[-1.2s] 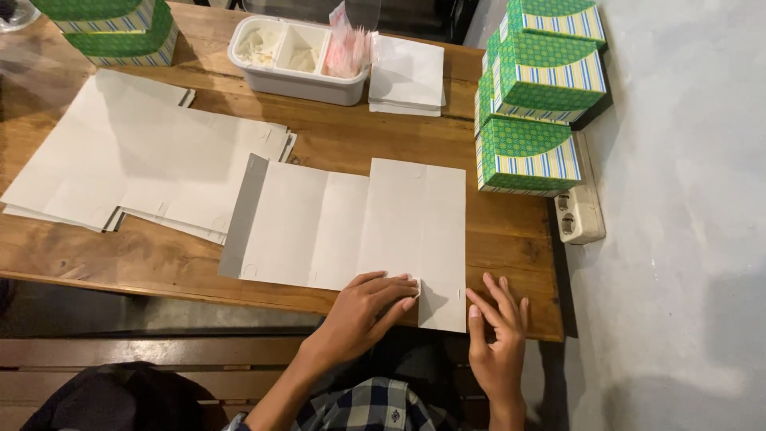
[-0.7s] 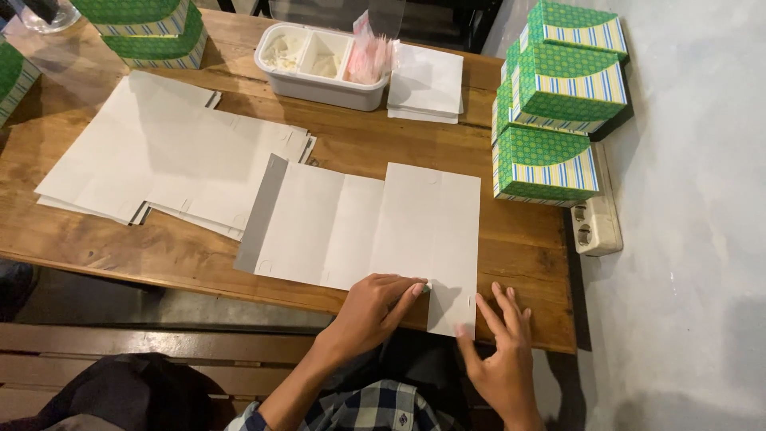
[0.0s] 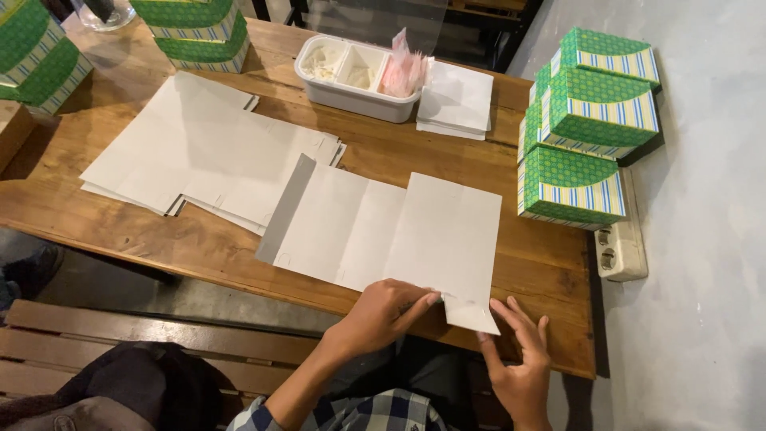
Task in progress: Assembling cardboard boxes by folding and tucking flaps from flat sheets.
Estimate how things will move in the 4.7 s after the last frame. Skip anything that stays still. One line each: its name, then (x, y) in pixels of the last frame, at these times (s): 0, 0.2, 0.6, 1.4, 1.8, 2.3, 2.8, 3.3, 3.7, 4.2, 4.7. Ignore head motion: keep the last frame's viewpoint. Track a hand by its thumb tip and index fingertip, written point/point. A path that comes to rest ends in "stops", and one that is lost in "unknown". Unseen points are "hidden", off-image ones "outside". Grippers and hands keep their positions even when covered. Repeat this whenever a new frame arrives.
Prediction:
left hand: (436, 300)/(425, 315) (436, 314)/(437, 310) (431, 325)/(426, 279) (411, 280)/(416, 271) (415, 281)/(423, 272) (421, 285)/(431, 272) (423, 279)/(428, 280) (431, 286)/(440, 288) (439, 281)/(450, 283) (438, 286)/(449, 286) (441, 280)/(451, 278)
right hand: (480, 332)/(490, 305) (478, 317)/(484, 297) (452, 292)/(452, 288) (436, 333)/(448, 312) (418, 338)/(426, 312) (437, 322)/(444, 301) (433, 307)/(436, 297) (446, 309)/(448, 293) (462, 302)/(461, 289) stops

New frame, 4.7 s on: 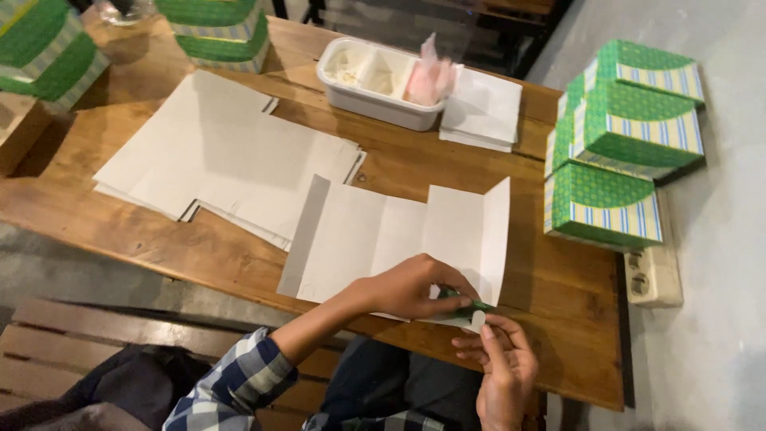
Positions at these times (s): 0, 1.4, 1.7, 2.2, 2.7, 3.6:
flat cardboard box blank, white with green underside: (416, 247) (413, 255) (414, 256) stops
left hand: (468, 306)/(478, 304) (472, 319)/(481, 317) (473, 343)/(487, 322) (465, 337)/(484, 317) (470, 331)/(483, 312) (475, 340)/(485, 327)
right hand: (486, 325)/(482, 317) (486, 321)/(482, 323) (490, 322)/(498, 323) (480, 341)/(501, 313) (484, 328)/(490, 326) (485, 331)/(495, 324)

